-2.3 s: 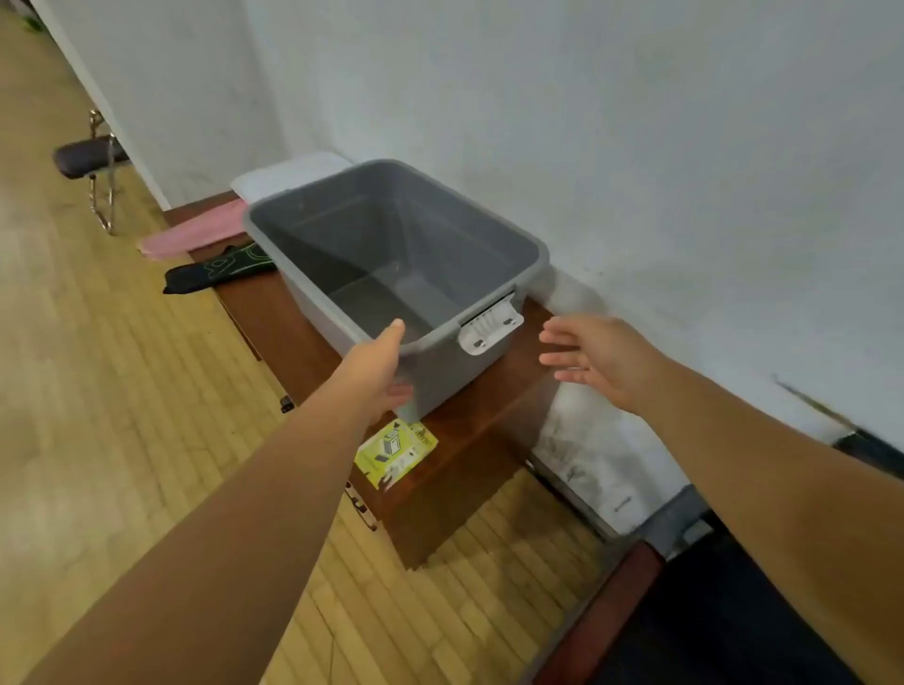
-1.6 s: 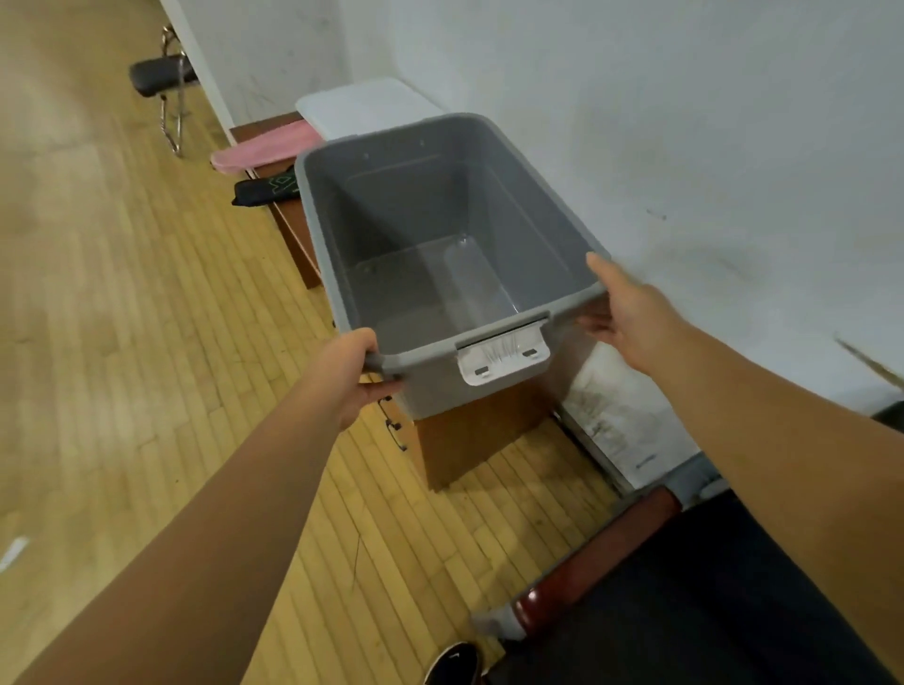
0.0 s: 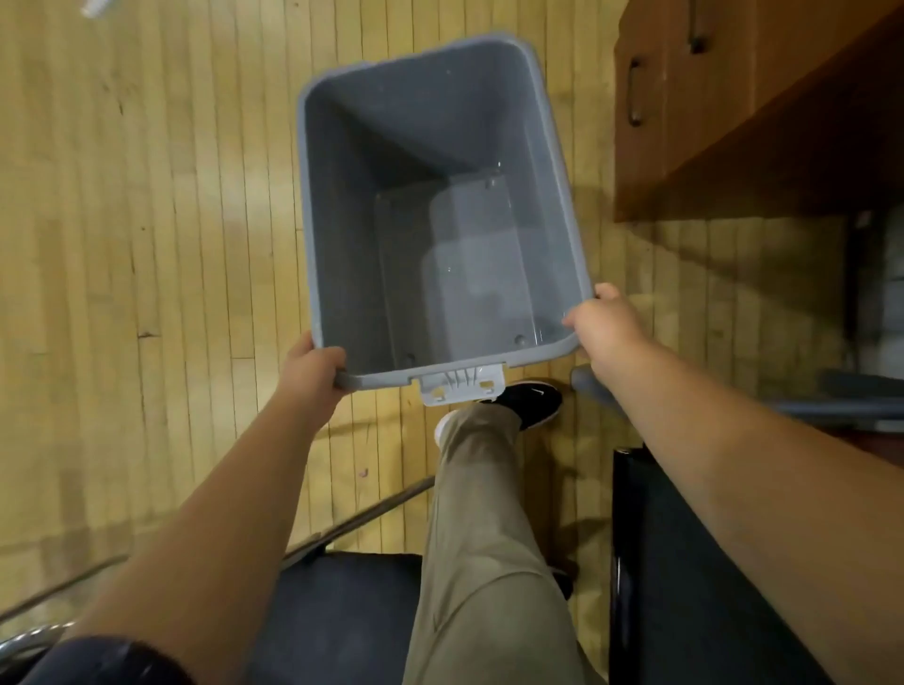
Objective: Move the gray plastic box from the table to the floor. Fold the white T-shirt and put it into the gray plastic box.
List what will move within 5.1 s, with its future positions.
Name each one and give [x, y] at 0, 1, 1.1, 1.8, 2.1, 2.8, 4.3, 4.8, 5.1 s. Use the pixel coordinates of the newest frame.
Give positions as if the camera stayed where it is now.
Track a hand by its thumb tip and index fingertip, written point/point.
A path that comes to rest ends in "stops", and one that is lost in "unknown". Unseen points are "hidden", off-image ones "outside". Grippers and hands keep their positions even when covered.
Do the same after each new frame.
gray plastic box: [444, 226] [486, 312] outside stops
left hand: [345, 370]/[345, 343] [392, 382]/[389, 379] [447, 389]/[452, 387] outside outside outside outside outside outside
right hand: [574, 322]/[574, 301] [557, 400]/[552, 390] [580, 421]/[575, 407] outside outside outside outside outside outside

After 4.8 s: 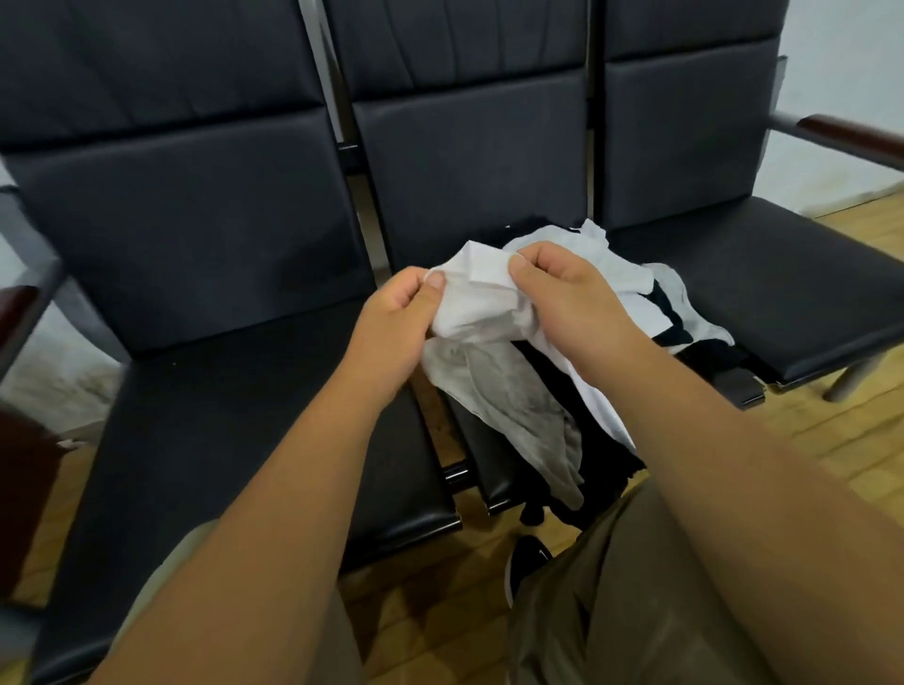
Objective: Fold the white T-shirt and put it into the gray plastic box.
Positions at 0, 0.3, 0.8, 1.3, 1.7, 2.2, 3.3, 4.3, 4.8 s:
white sleeveless T-shirt: [544, 304] [404, 395] [257, 436] [225, 466] [226, 484] [259, 450] [268, 461] [268, 443] [254, 419]
left hand: [441, 277]/[453, 302] [328, 285]/[346, 307] [136, 491]/[140, 476] [15, 403]/[54, 405] [126, 425]/[122, 433] [114, 421]/[104, 399] [188, 449]/[179, 426] [117, 515]/[120, 483] [53, 367]/[86, 378]
right hand: [514, 262]/[512, 289] [366, 325]/[381, 311] [197, 277]/[180, 293] [182, 364]/[241, 387] [173, 419]/[190, 426] [240, 398]/[251, 349] [216, 336]/[214, 344] [338, 275]/[342, 279] [322, 266]/[305, 269]

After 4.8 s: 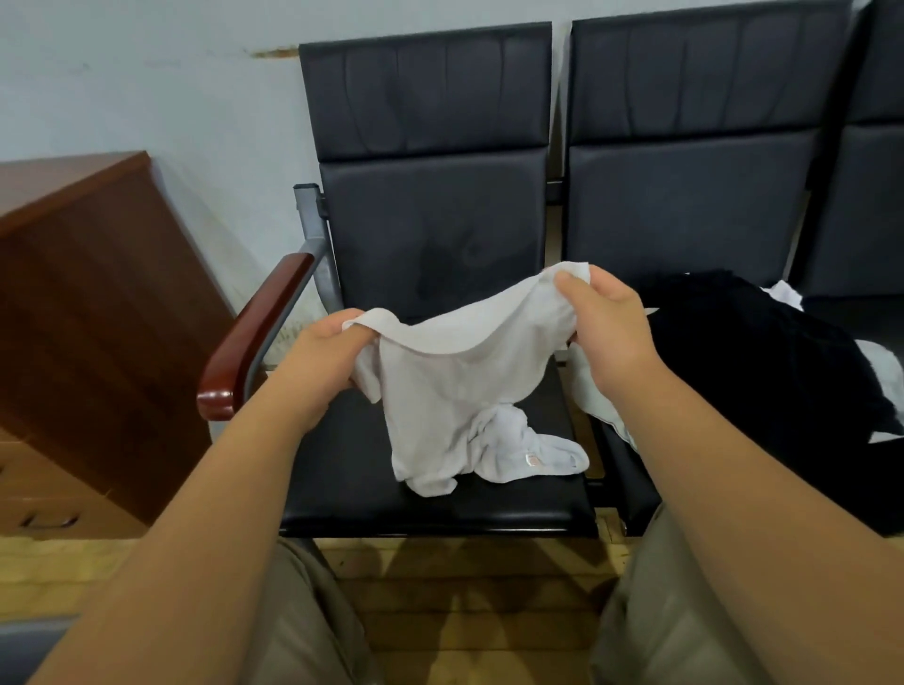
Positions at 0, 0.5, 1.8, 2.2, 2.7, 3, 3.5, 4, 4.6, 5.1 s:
white sleeveless T-shirt: [459, 384] [518, 361] [443, 386] [444, 432] [450, 443] [445, 448] [443, 443] [444, 443] [450, 438] [443, 427]
left hand: [384, 309]/[396, 321] [366, 74]/[388, 110] [350, 250]/[324, 268] [375, 313]/[346, 330] [376, 362]/[364, 350] [384, 376]/[370, 356] [382, 364]/[368, 344] [403, 364]/[385, 343] [399, 352]/[384, 333] [356, 366]/[335, 359]
right hand: [564, 277]/[549, 277] outside [553, 243]/[551, 248] [523, 293]/[523, 296] [509, 338]/[517, 322] [500, 359]/[505, 342] [495, 358]/[507, 336] [479, 355]/[496, 335] [480, 347]/[496, 327] [480, 354]/[496, 342]

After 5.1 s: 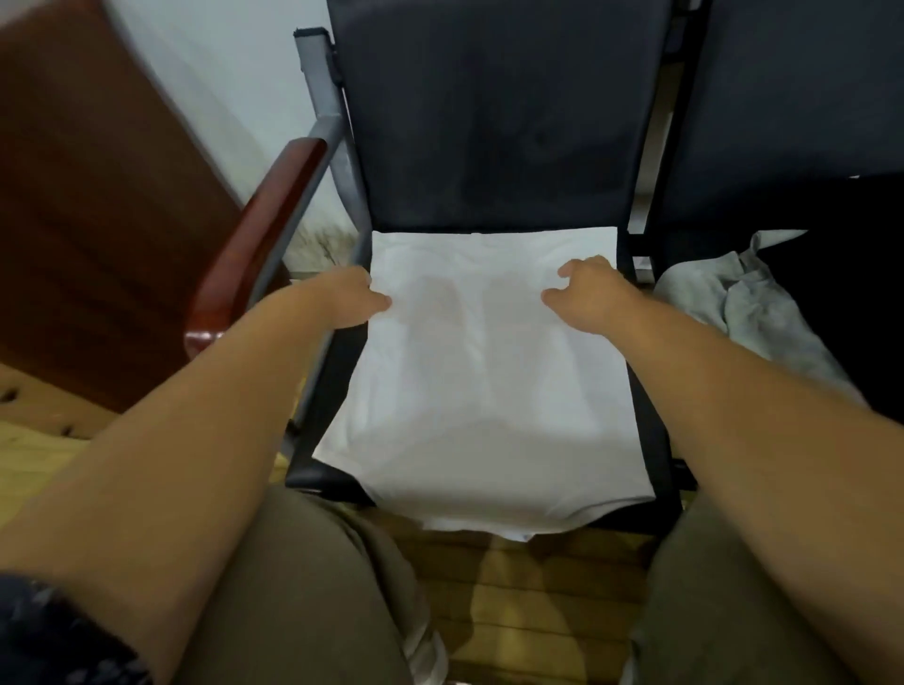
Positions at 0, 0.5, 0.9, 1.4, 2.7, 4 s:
white sleeveless T-shirt: [492, 381] [480, 399] [481, 400] [481, 407] [480, 404] [479, 427]
left hand: [385, 300]/[359, 287] [324, 432]/[308, 430] [313, 432]/[310, 435] [306, 438]/[303, 449] [430, 558]/[412, 558] [420, 543]/[405, 523]
right hand: [547, 292]/[567, 273] [505, 438]/[509, 399] [523, 443]/[511, 404] [516, 451]/[509, 406] [526, 574]/[531, 564] [522, 560]/[547, 543]

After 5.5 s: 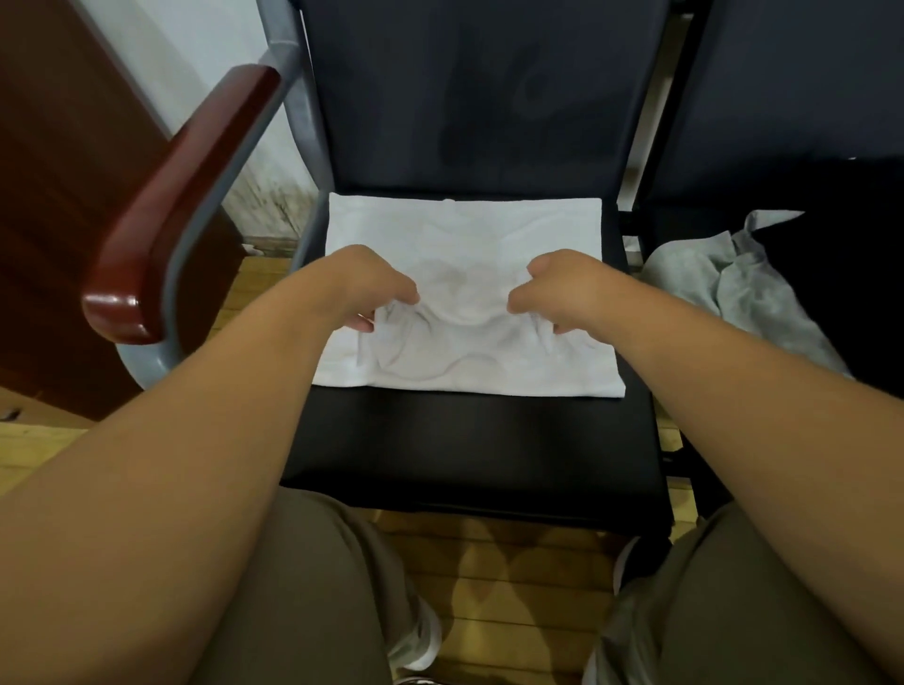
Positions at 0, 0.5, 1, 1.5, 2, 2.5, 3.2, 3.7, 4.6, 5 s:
white sleeveless T-shirt: [466, 299] [468, 299] [468, 299] [458, 300] [468, 298] [469, 348] [470, 351] [470, 352] [469, 351] [457, 351]
left hand: [417, 298]/[394, 291] [374, 219]/[373, 233] [362, 344]/[343, 326] [306, 323]/[302, 316] [411, 363]/[414, 352] [406, 430]/[401, 432] [384, 257]/[386, 259] [408, 255]/[402, 249] [394, 243]/[380, 210] [369, 265]/[360, 246]
right hand: [515, 304]/[525, 297] [549, 225]/[535, 250] [573, 331]/[588, 328] [590, 322]/[596, 315] [527, 370]/[550, 365] [542, 426]/[561, 415] [500, 292]/[492, 277] [496, 299]/[491, 283] [496, 301]/[489, 284] [483, 290]/[483, 278]

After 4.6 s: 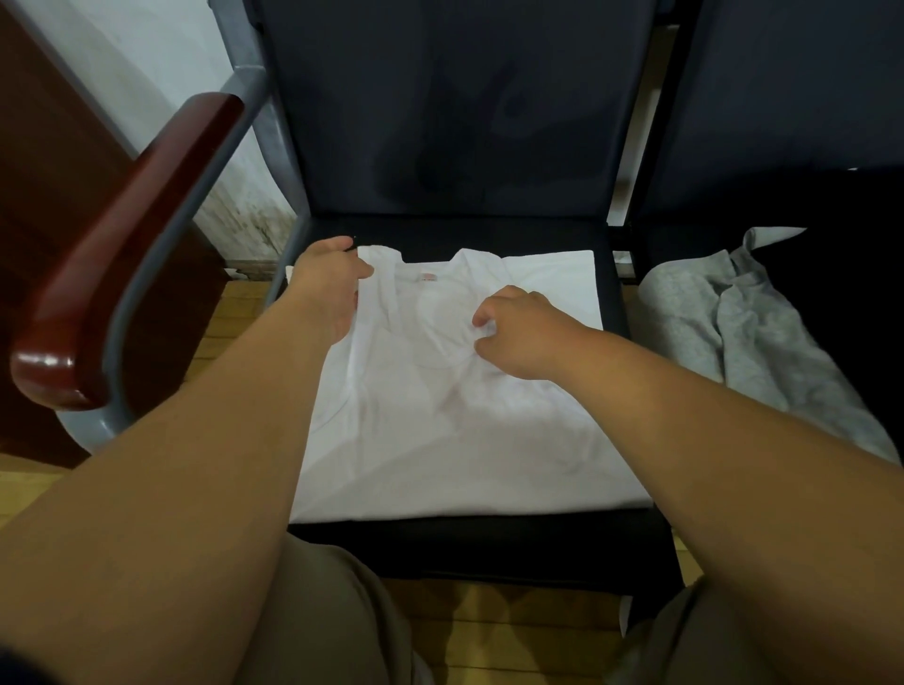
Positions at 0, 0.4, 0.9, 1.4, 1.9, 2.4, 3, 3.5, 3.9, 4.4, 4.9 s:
white sleeveless T-shirt: [455, 388] [442, 390] [418, 402] [398, 404] [405, 409] [494, 393] [501, 387] [474, 381] [473, 371] [460, 364] [416, 381]
left hand: [371, 276]/[355, 241] [345, 299]/[336, 278] [285, 400]/[258, 414] [293, 435]/[278, 418] [277, 429]/[282, 421] [423, 422]/[419, 405] [464, 418]/[453, 355] [445, 408]/[450, 354] [534, 491]/[598, 492] [528, 448]/[540, 428] [384, 447]/[391, 423]
right hand: [481, 336]/[474, 316] [466, 326]/[467, 310] [351, 313]/[352, 320] [268, 326]/[266, 318] [278, 264]/[294, 270] [418, 236]/[423, 232] [519, 274]/[515, 279] [606, 279]/[599, 274] [598, 289]/[597, 276] [582, 269]/[575, 254] [479, 240]/[461, 234]

